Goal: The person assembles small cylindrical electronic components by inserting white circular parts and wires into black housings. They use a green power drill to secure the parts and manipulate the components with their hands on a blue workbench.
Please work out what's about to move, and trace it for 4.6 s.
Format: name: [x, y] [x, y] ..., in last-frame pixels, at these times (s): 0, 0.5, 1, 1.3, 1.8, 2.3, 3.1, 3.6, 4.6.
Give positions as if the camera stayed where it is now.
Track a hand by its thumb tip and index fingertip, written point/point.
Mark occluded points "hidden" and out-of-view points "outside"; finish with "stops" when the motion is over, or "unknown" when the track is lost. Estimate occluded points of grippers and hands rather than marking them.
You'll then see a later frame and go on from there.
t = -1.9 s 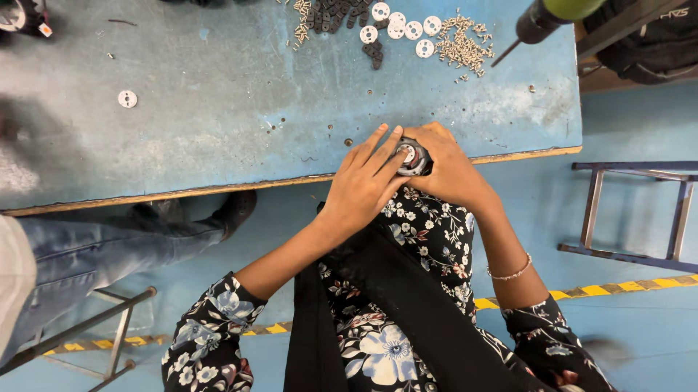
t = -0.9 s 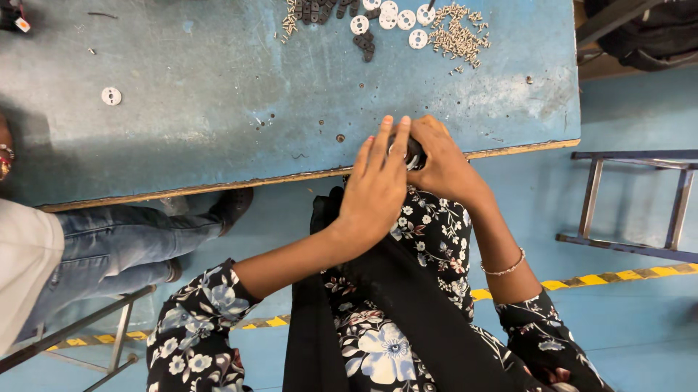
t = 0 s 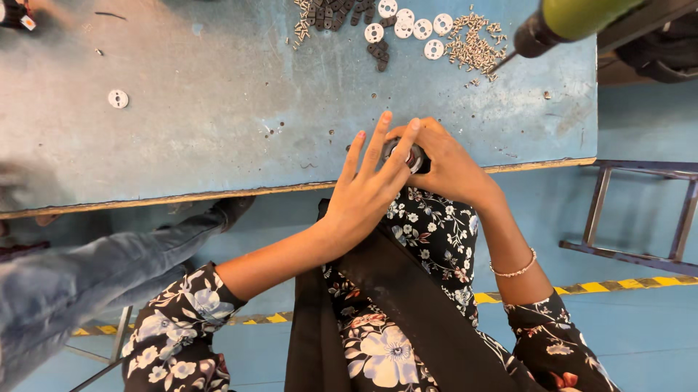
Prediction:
black finned housing with white disc and wire: [407, 157] [404, 157] [403, 157] [402, 158] [404, 160] [404, 158] [407, 163] [413, 161] [421, 148]
green power drill: [578, 13] [578, 13] [578, 13] [578, 13] [578, 13] [578, 13] [578, 13] [578, 13] outside
left hand: [389, 175]/[391, 166] [398, 181]/[400, 161] [397, 182]/[402, 157] [396, 180]/[396, 152] [398, 179]/[398, 154] [400, 181]/[402, 155] [398, 187]/[407, 161] [402, 186]/[411, 161] [413, 172]/[416, 152]
right hand: [400, 178]/[392, 137] [397, 183]/[394, 136] [404, 182]/[405, 157] [409, 177]/[406, 156] [415, 178]/[411, 155] [417, 176]/[411, 156] [419, 180]/[424, 141] [426, 176]/[426, 142] [520, 62]/[518, 49]

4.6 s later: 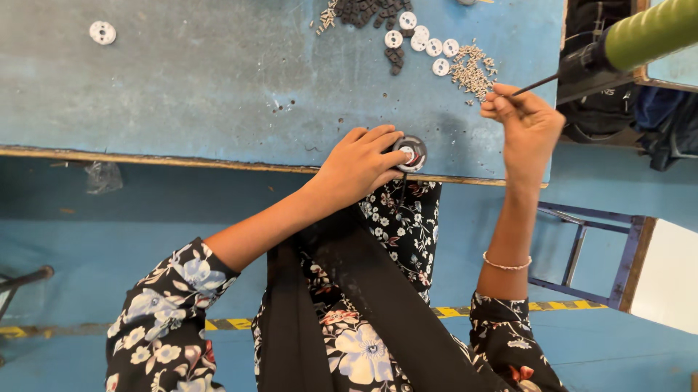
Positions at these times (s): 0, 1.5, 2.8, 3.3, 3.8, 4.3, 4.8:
black finned housing with white disc and wire: [409, 154] [420, 149] [422, 148] [423, 139] [432, 149] stops
green power drill: [649, 36] [600, 46] [555, 115] [601, 91] [624, 57] [668, 58] [646, 81]
left hand: [398, 176]/[405, 157] [407, 175]/[411, 155] [406, 172]/[411, 150] [409, 168]/[412, 147] [452, 114]/[455, 94] [503, 122]/[513, 110] [505, 131]/[486, 119]
right hand: [497, 95]/[495, 85] [660, 34]/[621, 12] [649, 146]/[555, 84] [696, 91]/[630, 79] outside/[651, 39] outside unknown

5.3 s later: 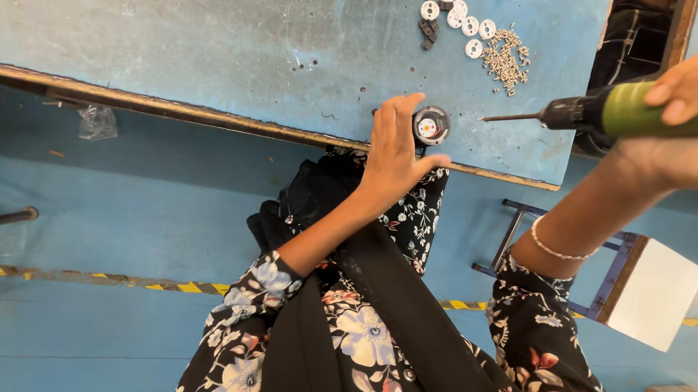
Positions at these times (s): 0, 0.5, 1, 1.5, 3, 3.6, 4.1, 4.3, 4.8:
black finned housing with white disc and wire: [431, 125] [423, 130] [418, 135] [418, 137] [418, 128] [420, 137] stops
green power drill: [638, 109] [606, 126] [611, 109] [614, 89] [628, 60] [618, 97] [602, 98] [603, 97] [597, 97]
left hand: [446, 162]/[421, 94] [412, 151]/[423, 124] [413, 155]/[422, 127] [417, 155]/[423, 128] [420, 149]/[426, 123] [425, 155]/[427, 108] stops
right hand: outside/[691, 117] outside/[642, 101] outside/[624, 79] [685, 117]/[604, 63] outside/[604, 40] [692, 131]/[603, 70] [681, 121]/[592, 68] [681, 126]/[589, 72] [671, 135]/[583, 75]

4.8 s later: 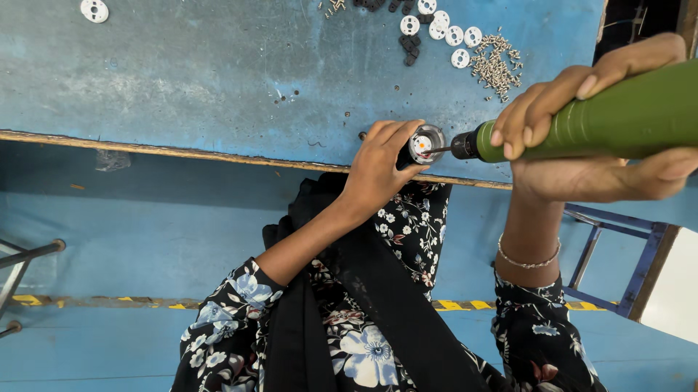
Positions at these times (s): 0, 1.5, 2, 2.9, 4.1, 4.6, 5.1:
black finned housing with white disc and wire: [424, 145] [423, 166] [443, 212] [471, 231] [458, 214] [451, 196] [479, 181]
green power drill: [605, 117] outside stops
left hand: [424, 169]/[419, 120] [439, 189]/[419, 143] [454, 180]/[451, 205] [503, 277]/[489, 216] [425, 183]/[462, 223] [423, 174]/[481, 199] [420, 218]/[434, 216]

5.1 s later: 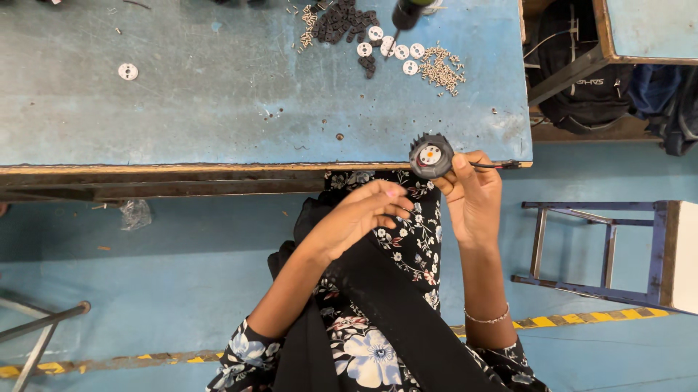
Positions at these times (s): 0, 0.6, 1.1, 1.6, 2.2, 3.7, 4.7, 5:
black finned housing with white disc and wire: [431, 156] [403, 174] [393, 126] [400, 126] [398, 118] stops
left hand: [390, 191]/[404, 194] [379, 160]/[393, 156] [393, 139]/[399, 115] [396, 141]/[401, 122] [402, 134]/[398, 118] [401, 138]/[388, 101] [399, 115]/[396, 110] [398, 116]/[396, 109]
right hand: [463, 159]/[458, 164] [423, 183]/[427, 171] [400, 151]/[404, 142] [406, 156]/[406, 140] [418, 160]/[410, 141] [416, 103]/[412, 98] [405, 110]/[419, 105] [443, 74]/[444, 72]

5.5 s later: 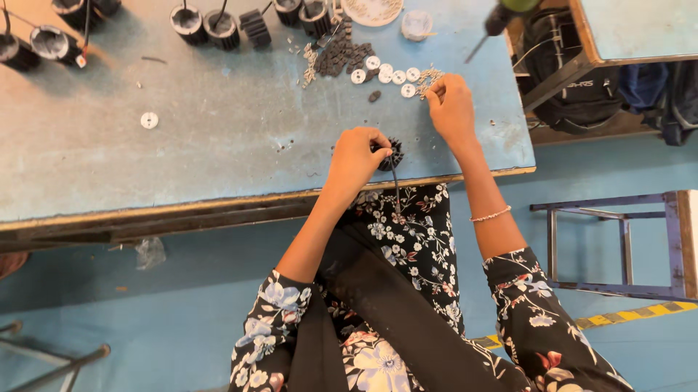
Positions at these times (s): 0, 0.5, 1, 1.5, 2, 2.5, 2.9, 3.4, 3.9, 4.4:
green power drill: [510, 8] [510, 8] [448, 11] [548, 53] [562, 39] [491, 41] [480, 22] [469, 34] [466, 46] [462, 61]
right hand: [430, 91]/[435, 91] [402, 72]/[399, 67] [407, 100]/[397, 95] [474, 160]/[467, 150] [508, 130]/[514, 122] [457, 132]/[457, 128] [450, 120]/[456, 117] [454, 106]/[454, 77] unknown

